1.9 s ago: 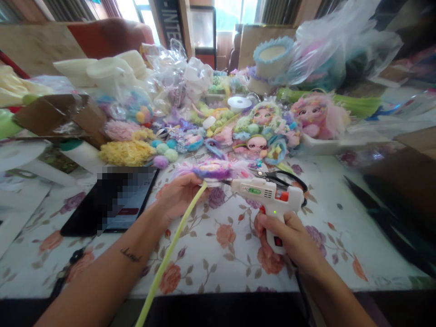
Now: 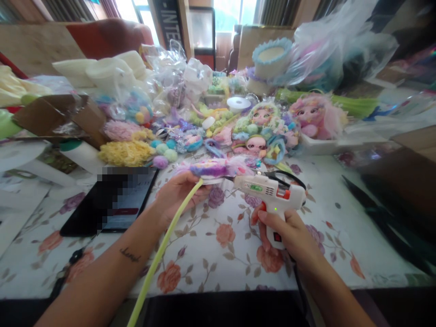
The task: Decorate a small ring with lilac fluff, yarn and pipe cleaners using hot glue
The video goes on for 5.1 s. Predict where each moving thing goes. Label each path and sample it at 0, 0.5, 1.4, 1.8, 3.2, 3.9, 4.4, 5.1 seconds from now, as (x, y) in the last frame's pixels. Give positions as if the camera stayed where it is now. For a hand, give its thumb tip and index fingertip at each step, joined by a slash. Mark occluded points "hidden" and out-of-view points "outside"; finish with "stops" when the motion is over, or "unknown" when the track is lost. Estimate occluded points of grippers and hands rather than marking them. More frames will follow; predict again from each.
white hot glue gun: (272, 196) (270, 202) (351, 179) stops
ring decorated with lilac fluff: (215, 170) (211, 167) (210, 164) (216, 166) (224, 170) (227, 171) (232, 170) (232, 170)
yellow-green pipe cleaner: (161, 248) (165, 231) (177, 243) (191, 252) (217, 246) (201, 253) (198, 251) (196, 252)
right hand: (256, 211)/(254, 225) (267, 219)/(271, 226) (340, 192)/(339, 197) (215, 188)/(217, 179) (228, 181)/(234, 175) (221, 188)/(234, 176) stops

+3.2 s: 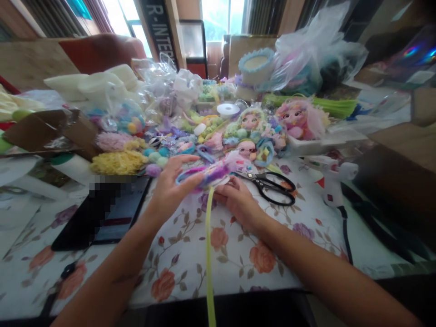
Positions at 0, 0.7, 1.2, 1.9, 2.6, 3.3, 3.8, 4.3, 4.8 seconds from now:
yellow-green pipe cleaner: (208, 250) (192, 257) (189, 256) (187, 257) (180, 257) (195, 262) (196, 264) (213, 263) (274, 215)
right hand: (217, 185)/(223, 179) (210, 193)/(224, 180) (209, 193)/(223, 181) (210, 193)/(223, 181) (210, 192)/(222, 181) (208, 194)/(221, 183) (208, 193)/(217, 183) (207, 206)/(201, 205) (217, 193)/(214, 199)

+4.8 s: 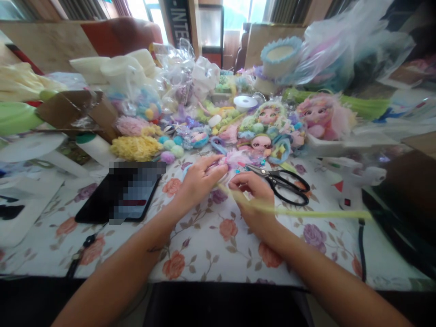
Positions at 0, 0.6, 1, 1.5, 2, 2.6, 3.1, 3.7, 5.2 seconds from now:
ring decorated with lilac fluff: (229, 164) (231, 166) (232, 167) (233, 169) (234, 170) (235, 174) (234, 174) (236, 173) (244, 164)
yellow-green pipe cleaner: (293, 212) (291, 247) (312, 202) (290, 169) (280, 165) (266, 167) (265, 169) (267, 166) (288, 168)
left hand: (225, 166)/(225, 158) (225, 167)/(225, 159) (227, 169)/(226, 161) (228, 172)/(227, 162) (229, 173)/(229, 163) (233, 176)/(235, 166) (232, 172)/(235, 162) (234, 173)/(236, 158) (242, 176)/(248, 174)
right hand: (233, 184)/(230, 189) (231, 191)/(223, 192) (232, 182)/(233, 187) (230, 178)/(234, 183) (234, 176)/(234, 180) (236, 183)/(233, 178) (234, 178)/(225, 177) (236, 176)/(227, 175) (251, 167)/(255, 169)

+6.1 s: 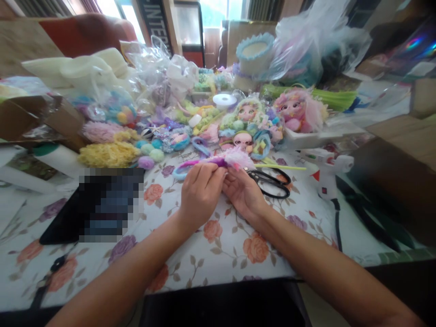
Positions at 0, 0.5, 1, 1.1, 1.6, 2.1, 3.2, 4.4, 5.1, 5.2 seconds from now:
yellow-green pipe cleaner: (271, 166) (257, 166) (256, 174) (256, 174) (252, 168) (254, 168) (265, 168) (271, 171) (229, 169) (228, 168)
left hand: (223, 176)/(228, 173) (218, 178)/(224, 173) (216, 176)/(222, 173) (216, 175)/(222, 173) (213, 174)/(215, 170) (212, 175)/(216, 170) (214, 178)/(224, 173) (216, 179)/(226, 173) (216, 179)/(220, 177) (214, 179)/(218, 177)
right hand: (229, 167)/(234, 169) (230, 166)/(234, 169) (231, 166)/(231, 169) (231, 166)/(231, 169) (231, 162)/(227, 165) (231, 164)/(233, 166) (230, 168)/(231, 169) (230, 171)/(229, 169) (233, 165)/(226, 169) (235, 164)/(224, 166)

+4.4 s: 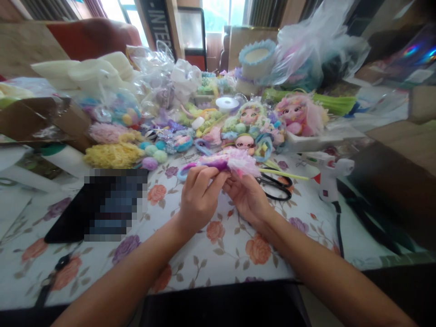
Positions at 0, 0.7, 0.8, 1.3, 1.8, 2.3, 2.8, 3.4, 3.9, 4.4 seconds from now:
yellow-green pipe cleaner: (274, 173) (232, 170) (232, 169) (232, 172) (232, 172) (233, 172) (233, 171) (233, 171) (263, 166) (231, 170)
left hand: (220, 180)/(230, 174) (220, 180)/(224, 178) (218, 180)/(223, 178) (217, 181)/(219, 180) (213, 184)/(224, 181) (211, 182)/(225, 180) (209, 181)/(225, 175) (213, 182)/(228, 175) (219, 183)/(228, 175) (220, 182)/(227, 177)
right hand: (234, 172)/(233, 170) (237, 167)/(230, 170) (239, 166)/(228, 168) (240, 165)/(226, 167) (239, 167)/(230, 166) (239, 169)/(232, 165) (237, 168)/(231, 168) (235, 169)/(232, 169) (230, 170)/(230, 171) (234, 168)/(230, 169)

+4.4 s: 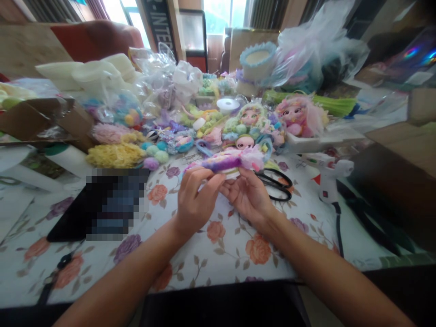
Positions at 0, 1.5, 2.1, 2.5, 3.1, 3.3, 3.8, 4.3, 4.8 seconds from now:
yellow-green pipe cleaner: (232, 171) (227, 170) (234, 166) (231, 167) (234, 167) (235, 167) (283, 153) (288, 141) (260, 133)
left hand: (220, 182)/(227, 177) (215, 178)/(216, 175) (225, 192)/(233, 174) (215, 192)/(215, 150) (218, 187)/(220, 151) (224, 202)/(225, 161) (199, 168)/(196, 161) (230, 179)/(211, 157) (229, 166)/(230, 156)
right hand: (234, 169)/(231, 170) (236, 165)/(224, 167) (238, 163)/(227, 167) (240, 160)/(222, 170) (242, 160)/(224, 168) (241, 160)/(227, 168) (242, 158)/(238, 159) (238, 164)/(247, 161) (231, 169)/(241, 168)

